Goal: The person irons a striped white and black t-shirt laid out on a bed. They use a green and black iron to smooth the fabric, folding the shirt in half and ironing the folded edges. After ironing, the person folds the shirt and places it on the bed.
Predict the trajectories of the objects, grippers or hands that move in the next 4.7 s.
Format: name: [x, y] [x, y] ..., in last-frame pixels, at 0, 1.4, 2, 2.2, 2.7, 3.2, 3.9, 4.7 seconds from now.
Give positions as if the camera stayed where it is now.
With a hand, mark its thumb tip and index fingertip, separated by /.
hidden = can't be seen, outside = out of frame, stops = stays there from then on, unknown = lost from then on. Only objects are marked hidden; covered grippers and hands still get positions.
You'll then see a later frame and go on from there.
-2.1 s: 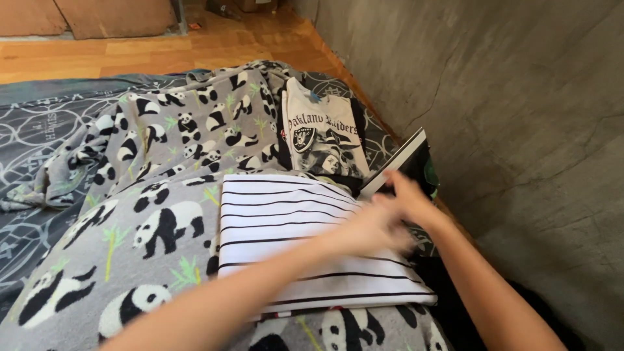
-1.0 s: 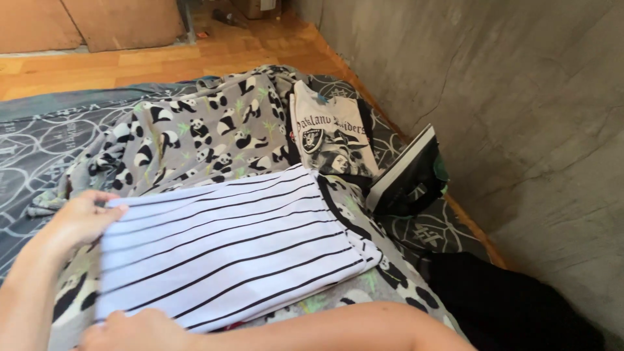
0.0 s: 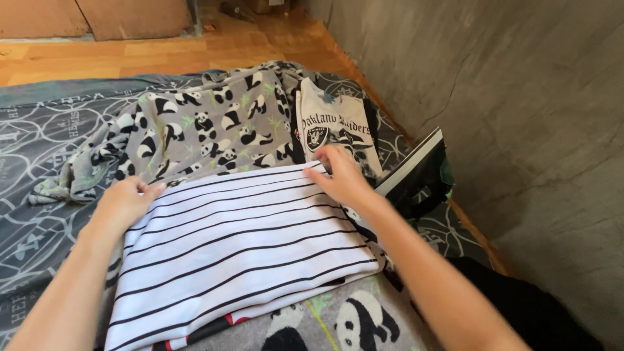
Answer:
white and black striped t-shirt: [244, 246] [254, 253] [255, 239] [255, 239] [255, 239] [241, 249] [233, 251] [260, 250]
green and black iron: [419, 182] [419, 182] [419, 182] [425, 177] [424, 167] [374, 185] [382, 238] [354, 206]
left hand: [163, 189]/[145, 194] [259, 210]/[245, 187] [296, 197]/[275, 176] [341, 200]/[323, 174] [232, 176]/[219, 167] [194, 183]/[175, 186] [188, 180]/[172, 190] [259, 209]/[247, 188]
right hand: [307, 174]/[317, 158] [286, 195]/[298, 176] [450, 213]/[466, 211] [429, 204]/[440, 193] [436, 179]/[448, 163] [379, 154]/[377, 132] [376, 199]/[359, 169] [360, 169]/[352, 150]

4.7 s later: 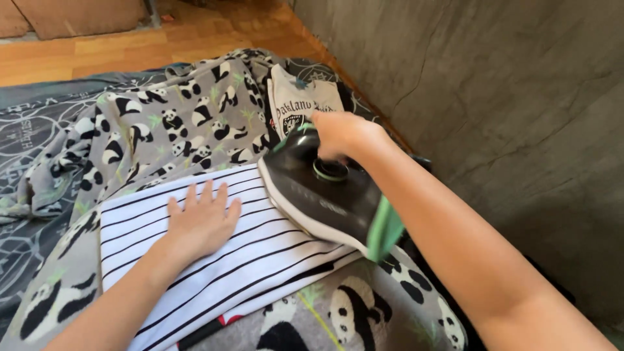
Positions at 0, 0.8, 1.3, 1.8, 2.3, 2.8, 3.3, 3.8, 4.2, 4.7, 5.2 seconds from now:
white and black striped t-shirt: [229, 255] [229, 255] [229, 255] [229, 255] [229, 255] [229, 255] [229, 255] [229, 255] [229, 255] [204, 268] [140, 293]
green and black iron: [327, 195] [335, 199] [343, 200] [305, 223] [323, 226] [321, 244] [339, 240] [346, 231] [369, 215] [218, 203] [233, 240]
left hand: [236, 205]/[222, 184] [237, 211]/[220, 184] [235, 211]/[219, 182] [216, 195]/[218, 176] [221, 202]/[218, 179] [222, 202]/[220, 176] [222, 201]/[221, 176] [217, 199]/[220, 179] [212, 197]/[217, 177] [146, 186]/[132, 198] [144, 187]/[130, 205]
right hand: [336, 153]/[326, 135] [344, 155]/[333, 138] [357, 158]/[349, 136] [309, 185]/[279, 163] [342, 191]/[313, 167] [340, 210]/[319, 184] [356, 203]/[343, 186] [363, 196]/[357, 183] [381, 180]/[370, 166] [212, 169]/[189, 151] [222, 200]/[203, 184]

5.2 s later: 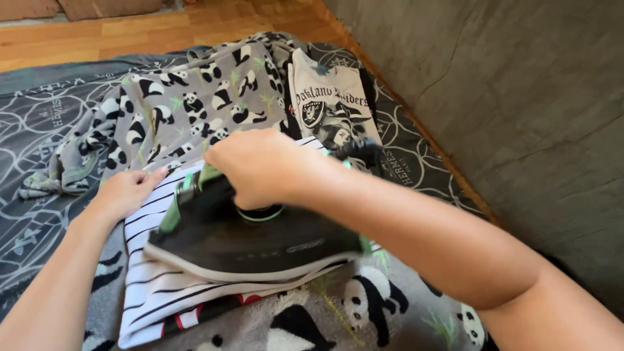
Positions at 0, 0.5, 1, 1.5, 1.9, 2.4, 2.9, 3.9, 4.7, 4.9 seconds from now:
white and black striped t-shirt: [161, 283] [198, 235] [261, 164] [221, 235] [152, 212] [214, 251] [220, 254] [231, 243] [219, 246] [196, 259]
green and black iron: [253, 234] [333, 229] [225, 288] [367, 226] [237, 271] [331, 204] [279, 190] [316, 177] [345, 198] [285, 210]
left hand: [164, 173]/[149, 190] [156, 170]/[152, 180] [155, 170]/[149, 178] [152, 171]/[148, 181] [150, 171]/[148, 183] [146, 172]/[147, 184] [141, 176]/[143, 191] [141, 178]/[139, 192] [140, 182]/[116, 169] [137, 193]/[125, 177]
right hand: [242, 191]/[224, 174] [338, 192]/[317, 174] [210, 258]/[173, 241] [373, 186]/[352, 169] [231, 226]/[203, 210] [330, 166]/[314, 148] [266, 141]/[267, 130] [310, 131]/[309, 121] [349, 156]/[334, 141] [279, 161]/[269, 140]

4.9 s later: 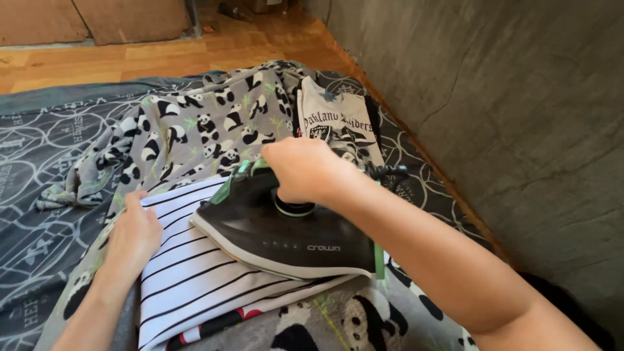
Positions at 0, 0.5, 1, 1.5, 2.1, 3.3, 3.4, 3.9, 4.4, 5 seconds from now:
white and black striped t-shirt: [210, 271] [238, 257] [196, 240] [248, 255] [239, 261] [212, 235] [142, 215] [46, 104] [227, 251] [253, 261]
green and black iron: [291, 229] [365, 217] [304, 253] [402, 244] [340, 205] [453, 222] [459, 224] [460, 236] [468, 233] [437, 202]
left hand: [150, 210]/[139, 195] [152, 216]/[143, 196] [148, 220]/[143, 194] [149, 221]/[138, 194] [157, 240]/[144, 216] [139, 215]/[136, 187] [122, 199]/[119, 175] [170, 181]/[144, 148] [354, 232]/[336, 204] [218, 226]/[201, 198]
right hand: [286, 184]/[278, 164] [372, 181]/[378, 176] [312, 209]/[290, 191] [411, 204]/[404, 190] [338, 165]/[333, 147] [458, 193]/[454, 189] [465, 196]/[466, 193] [468, 207]/[466, 199] [475, 201]/[472, 195] [441, 170]/[438, 159]

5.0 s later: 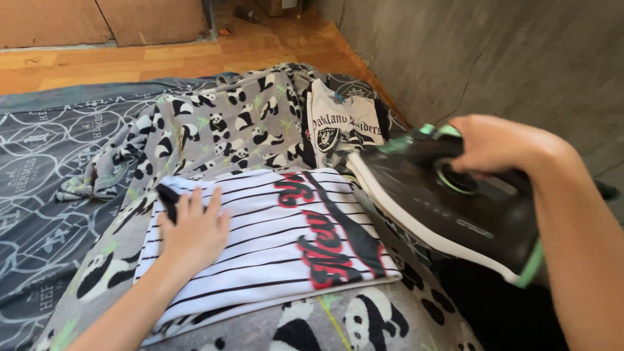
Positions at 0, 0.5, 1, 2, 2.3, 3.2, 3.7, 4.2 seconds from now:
white and black striped t-shirt: [261, 239] [215, 241] [215, 241] [215, 241] [215, 241] [215, 241] [215, 241] [231, 227]
green and black iron: [449, 200] [336, 204] [330, 214] [336, 252] [336, 261] [368, 207] [352, 181] [422, 176]
left hand: [230, 215]/[215, 188] [209, 218]/[197, 190] [209, 231]/[193, 201] [184, 251]/[180, 219] [185, 253]/[178, 220] [222, 208]/[210, 186] [217, 211]/[205, 188] [326, 260]/[331, 230]
right hand: [453, 168]/[451, 156] [342, 164]/[349, 162] [338, 182]/[319, 162] [341, 210]/[322, 193] [364, 221]/[340, 196] [371, 170]/[357, 143] [357, 149]/[361, 140] [434, 137]/[429, 123]

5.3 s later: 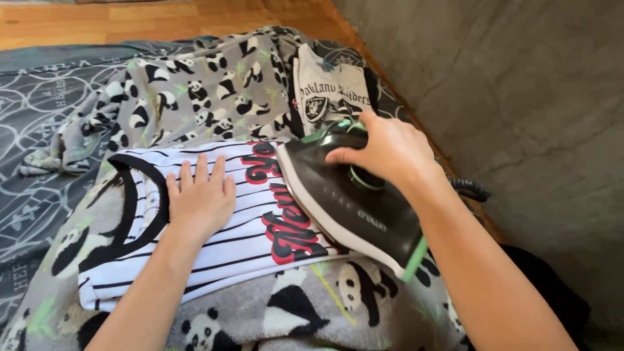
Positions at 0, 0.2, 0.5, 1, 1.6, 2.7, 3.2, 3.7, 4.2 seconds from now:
white and black striped t-shirt: [239, 219] [239, 219] [239, 219] [239, 219] [232, 212] [193, 225] [193, 239] stops
green and black iron: [353, 198] [364, 194] [372, 197] [392, 196] [407, 175] [333, 207] [264, 182] [293, 197] [320, 195]
left hand: [231, 181]/[220, 156] [231, 181]/[221, 156] [230, 181]/[221, 156] [228, 182]/[219, 157] [158, 195]/[127, 175] [139, 236]/[120, 236] [184, 200]/[161, 177] [173, 208]/[163, 182] [170, 207]/[159, 181]
right hand: [329, 163]/[365, 124] [338, 159]/[372, 114] [352, 168]/[385, 133] [374, 165]/[408, 162] [391, 149]/[412, 110] [314, 193]/[299, 140] [233, 157]/[241, 116] [301, 184]/[273, 155] [306, 177]/[316, 148]

